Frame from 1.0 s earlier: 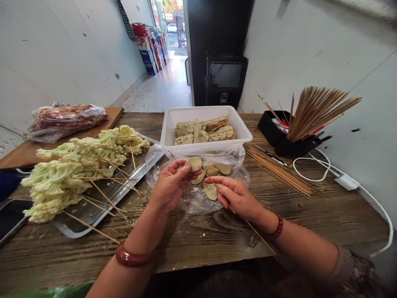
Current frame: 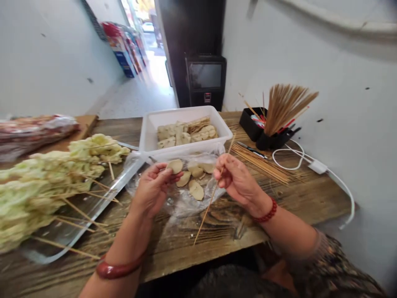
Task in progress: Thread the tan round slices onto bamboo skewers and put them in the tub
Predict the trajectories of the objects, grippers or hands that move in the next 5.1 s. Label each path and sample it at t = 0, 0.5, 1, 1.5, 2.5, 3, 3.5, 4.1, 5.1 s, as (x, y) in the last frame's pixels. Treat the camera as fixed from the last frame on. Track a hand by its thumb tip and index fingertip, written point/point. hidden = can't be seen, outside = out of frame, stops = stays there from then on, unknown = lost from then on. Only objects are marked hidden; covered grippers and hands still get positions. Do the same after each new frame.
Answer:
bamboo skewer: (215, 190) (228, 156) (208, 141) (212, 172) (210, 197) (214, 206) (215, 205) (214, 204) (216, 202)
left hand: (174, 169)/(169, 166) (170, 169)/(165, 167) (169, 169)/(164, 167) (170, 170)/(164, 167) (169, 170)/(164, 167) (171, 170)/(166, 168) (172, 171)/(168, 168) (174, 172)/(172, 171) (181, 174)/(178, 173)
right hand: (223, 157)/(222, 166) (230, 163)/(225, 163) (219, 165)/(215, 148) (211, 172)/(206, 173) (199, 184)/(194, 192) (195, 191)/(184, 185) (194, 191)/(184, 186) (194, 189)/(185, 185) (195, 188)/(185, 182)

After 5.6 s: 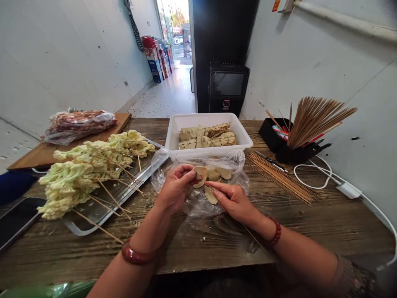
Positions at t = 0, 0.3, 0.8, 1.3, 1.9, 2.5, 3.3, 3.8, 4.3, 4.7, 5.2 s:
bamboo skewer: (232, 213) (232, 214) (232, 213) (232, 212) (230, 212) (227, 210) (226, 211) (219, 210) (220, 210) (221, 209) (231, 194)
tan round slice: (200, 172) (198, 172) (196, 171) (196, 171) (195, 172) (196, 170) (197, 170) (193, 168) (197, 169) (203, 173) (218, 172)
left hand: (198, 172)/(195, 171) (197, 172)/(193, 171) (195, 171)/(190, 171) (195, 171)/(190, 171) (198, 172)/(193, 172) (199, 170)/(192, 166) (197, 168)/(199, 166) (195, 168)/(196, 170) (199, 170)/(199, 172) (207, 173)/(208, 179) (193, 167)/(194, 167)
right hand: (213, 192)/(203, 184) (212, 193)/(204, 185) (212, 193)/(203, 185) (212, 194)/(203, 185) (212, 192)/(202, 184) (211, 190)/(204, 190) (211, 187)/(210, 194) (206, 193)/(206, 201) (208, 194)/(210, 204) (210, 190)/(213, 201) (221, 181)/(217, 188)

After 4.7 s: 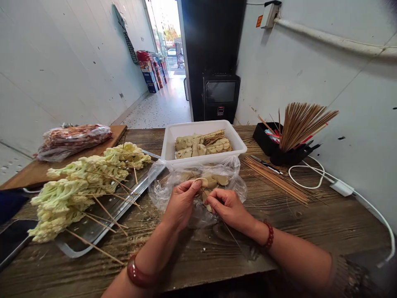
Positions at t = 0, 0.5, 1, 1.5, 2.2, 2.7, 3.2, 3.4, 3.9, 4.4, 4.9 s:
bamboo skewer: (220, 217) (229, 202) (229, 203) (231, 201) (225, 220) (228, 221) stops
tan round slice: (200, 182) (215, 179) (213, 180) (216, 179) (204, 195) stops
tan round slice: hidden hidden hidden (193, 178) (185, 176) (186, 176) (188, 175) (188, 174) (188, 176) stops
left hand: (204, 182)/(205, 187) (190, 176)/(192, 177) (196, 190)/(192, 193) (193, 179)/(187, 180) (188, 178)/(183, 173) (188, 178)/(181, 170) (189, 180)/(184, 168) (190, 180)/(184, 168) (191, 180)/(182, 167) (190, 180)/(184, 168) (187, 179)/(181, 169)
right hand: (208, 198)/(211, 209) (218, 188)/(215, 196) (218, 190)/(216, 197) (220, 190)/(217, 197) (210, 205)/(206, 211) (210, 205)/(206, 211) (211, 203)/(206, 209) (211, 203)/(205, 209) stops

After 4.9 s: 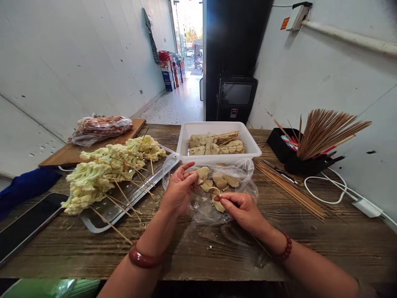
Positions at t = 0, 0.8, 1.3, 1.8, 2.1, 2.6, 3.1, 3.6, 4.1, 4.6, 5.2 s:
bamboo skewer: (238, 219) (238, 219) (236, 219) (234, 218) (234, 218) (232, 218) (231, 218) (231, 215) (228, 214) stops
tan round slice: (214, 191) (215, 191) (215, 190) (215, 189) (214, 190) (214, 189) (213, 188) (216, 184) (213, 182) (211, 184) (215, 187)
tan round slice: (202, 173) (203, 173) (204, 173) (204, 173) (204, 173) (206, 174) (208, 176) (209, 175) (206, 172) (205, 174) (209, 177)
left hand: (200, 174)/(194, 164) (203, 176)/(195, 161) (204, 176)/(196, 160) (203, 174)/(205, 173) (205, 175)/(206, 177) (207, 176)/(208, 181) (210, 179)/(212, 182) (212, 179)/(215, 180) (210, 177)/(211, 175) (212, 177)/(213, 179) (216, 180)/(216, 183)
right hand: (221, 201)/(213, 204) (220, 199)/(213, 204) (220, 199)/(215, 206) (219, 198)/(217, 207) (218, 198)/(217, 208) (217, 197)/(218, 209) (217, 195)/(216, 206) (218, 192)/(217, 204) (217, 198)/(219, 208) stops

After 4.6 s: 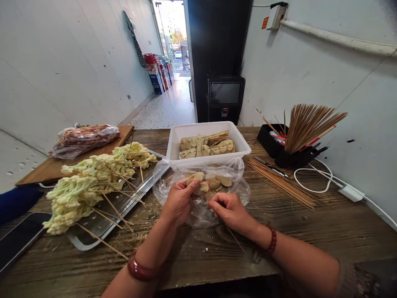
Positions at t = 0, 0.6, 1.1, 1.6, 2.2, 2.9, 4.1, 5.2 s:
bamboo skewer: (220, 216) (221, 215) (226, 213) (234, 198) (233, 200) (237, 196) (235, 201) (226, 216)
tan round slice: (203, 187) (208, 189) (210, 189) (220, 182) (217, 184) (223, 176) (220, 182) (208, 196)
tan round slice: (195, 178) (200, 180) (204, 179) (212, 173) (210, 176) (216, 168) (212, 172) (200, 188)
tan round slice: hidden hidden hidden hidden hidden hidden (193, 177) (184, 173)
left hand: (202, 180)/(204, 182) (206, 182)/(208, 185) (204, 180)/(208, 181) (200, 185)/(202, 183) (201, 189)/(201, 189) (207, 189)/(211, 182) (194, 178)/(188, 174) (185, 174)/(181, 170)
right hand: (208, 203)/(211, 213) (209, 200)/(213, 212) (212, 197)/(216, 207) (224, 190)/(223, 198) (221, 191)/(221, 200) (226, 185)/(224, 192) (222, 191)/(222, 198) (211, 204)/(213, 214)

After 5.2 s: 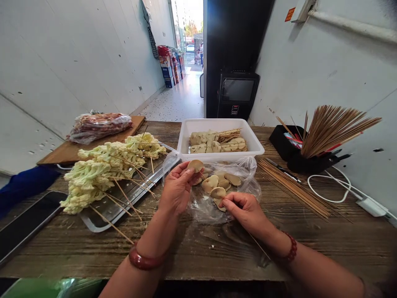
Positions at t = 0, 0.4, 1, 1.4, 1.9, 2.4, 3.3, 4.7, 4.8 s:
left hand: (196, 168)/(192, 164) (196, 168)/(191, 163) (197, 168)/(191, 163) (197, 169)/(191, 163) (198, 168)/(193, 163) (200, 169)/(196, 165) (202, 170)/(199, 166) (199, 172)/(200, 173) (200, 173)/(201, 174)

